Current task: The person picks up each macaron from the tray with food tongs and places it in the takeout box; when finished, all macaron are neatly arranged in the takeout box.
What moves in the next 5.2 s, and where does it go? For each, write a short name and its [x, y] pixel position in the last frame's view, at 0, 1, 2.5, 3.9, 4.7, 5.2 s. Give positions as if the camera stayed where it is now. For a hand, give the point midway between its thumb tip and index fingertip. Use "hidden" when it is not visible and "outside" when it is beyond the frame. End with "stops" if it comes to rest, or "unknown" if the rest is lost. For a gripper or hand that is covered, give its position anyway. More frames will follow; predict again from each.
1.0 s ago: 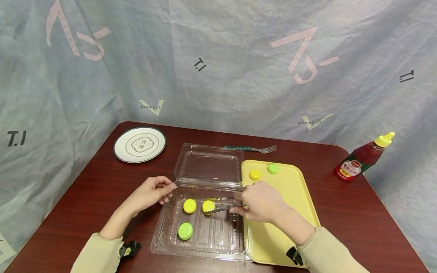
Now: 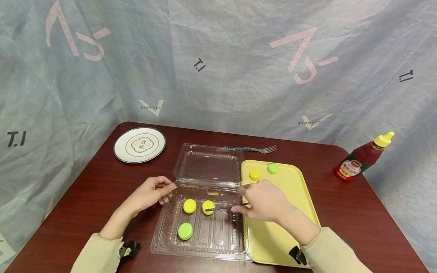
metal food tongs: [232, 203] [243, 186] [284, 192] [282, 194] [285, 189] [285, 186]
yellow macaron: hidden [257, 194] [257, 194] [258, 194] [262, 189] [261, 185]
right hand: [240, 206] [257, 191] [289, 195] [289, 202] [293, 197] [297, 195]

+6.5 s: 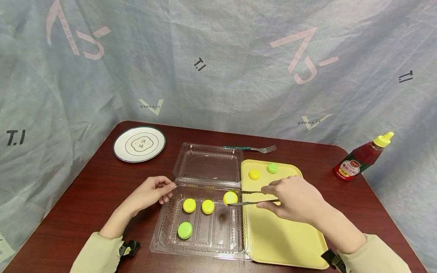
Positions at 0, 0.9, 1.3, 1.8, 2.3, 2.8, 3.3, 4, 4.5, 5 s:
metal food tongs: [257, 198] [237, 214] [232, 223] [230, 225] [230, 225] [230, 225] [232, 222] [246, 199] [262, 182] [271, 173]
yellow macaron: [230, 199] [212, 217] [208, 228] [206, 230] stops
right hand: [265, 203] [244, 217] [242, 227] [242, 229] [242, 229] [241, 229] [240, 224] [255, 204] [270, 189] [278, 177]

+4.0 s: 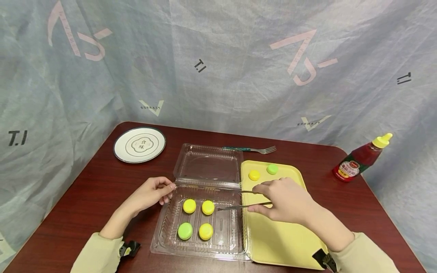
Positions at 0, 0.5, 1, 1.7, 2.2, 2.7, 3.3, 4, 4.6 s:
metal food tongs: [246, 199] [262, 183] [270, 174] [273, 173] [274, 175] [274, 175] [273, 174] [278, 172] [277, 171]
right hand: [255, 205] [270, 189] [278, 178] [279, 178] [280, 180] [279, 180] [279, 180] [284, 177] [284, 177]

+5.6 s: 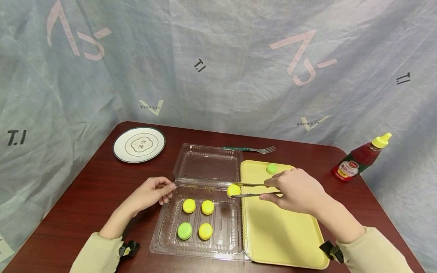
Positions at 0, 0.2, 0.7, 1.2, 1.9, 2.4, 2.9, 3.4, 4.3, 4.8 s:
metal food tongs: [258, 190] [256, 194] [250, 203] [248, 204] [245, 204] [244, 204] [244, 205] [245, 204] [251, 196] [262, 181]
yellow macaron: [234, 191] [231, 196] [227, 206] stops
right hand: [270, 197] [268, 201] [262, 210] [260, 210] [256, 211] [256, 210] [255, 211] [255, 211] [261, 204] [271, 189]

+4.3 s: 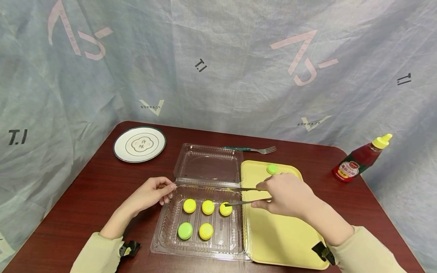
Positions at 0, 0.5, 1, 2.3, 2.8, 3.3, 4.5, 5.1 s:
metal food tongs: [251, 196] [263, 182] [277, 171] [289, 170] [290, 170] [289, 170] [288, 169] [279, 171]
green macaron: [272, 169] [272, 169] [272, 169] [272, 169] [273, 169] [272, 168] [269, 166] [256, 169]
right hand: [261, 204] [271, 189] [283, 174] [299, 179] [298, 178] [295, 176] [297, 178] [286, 177]

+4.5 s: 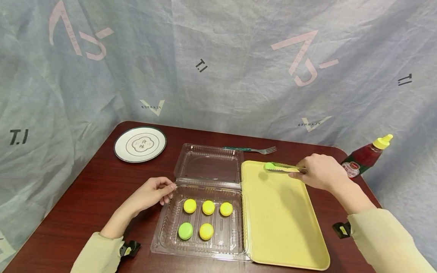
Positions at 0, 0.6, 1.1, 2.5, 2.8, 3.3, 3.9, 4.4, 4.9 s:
metal food tongs: [288, 169] [279, 171] [269, 180] [250, 221] [249, 225] [247, 227] [247, 227] [247, 227] [250, 224]
green macaron: [269, 167] [256, 170] [244, 180] [228, 225] [227, 230] stops
right hand: [297, 178] [287, 177] [277, 186] [264, 229] [262, 232] [260, 235] [260, 235] [259, 234] [260, 230]

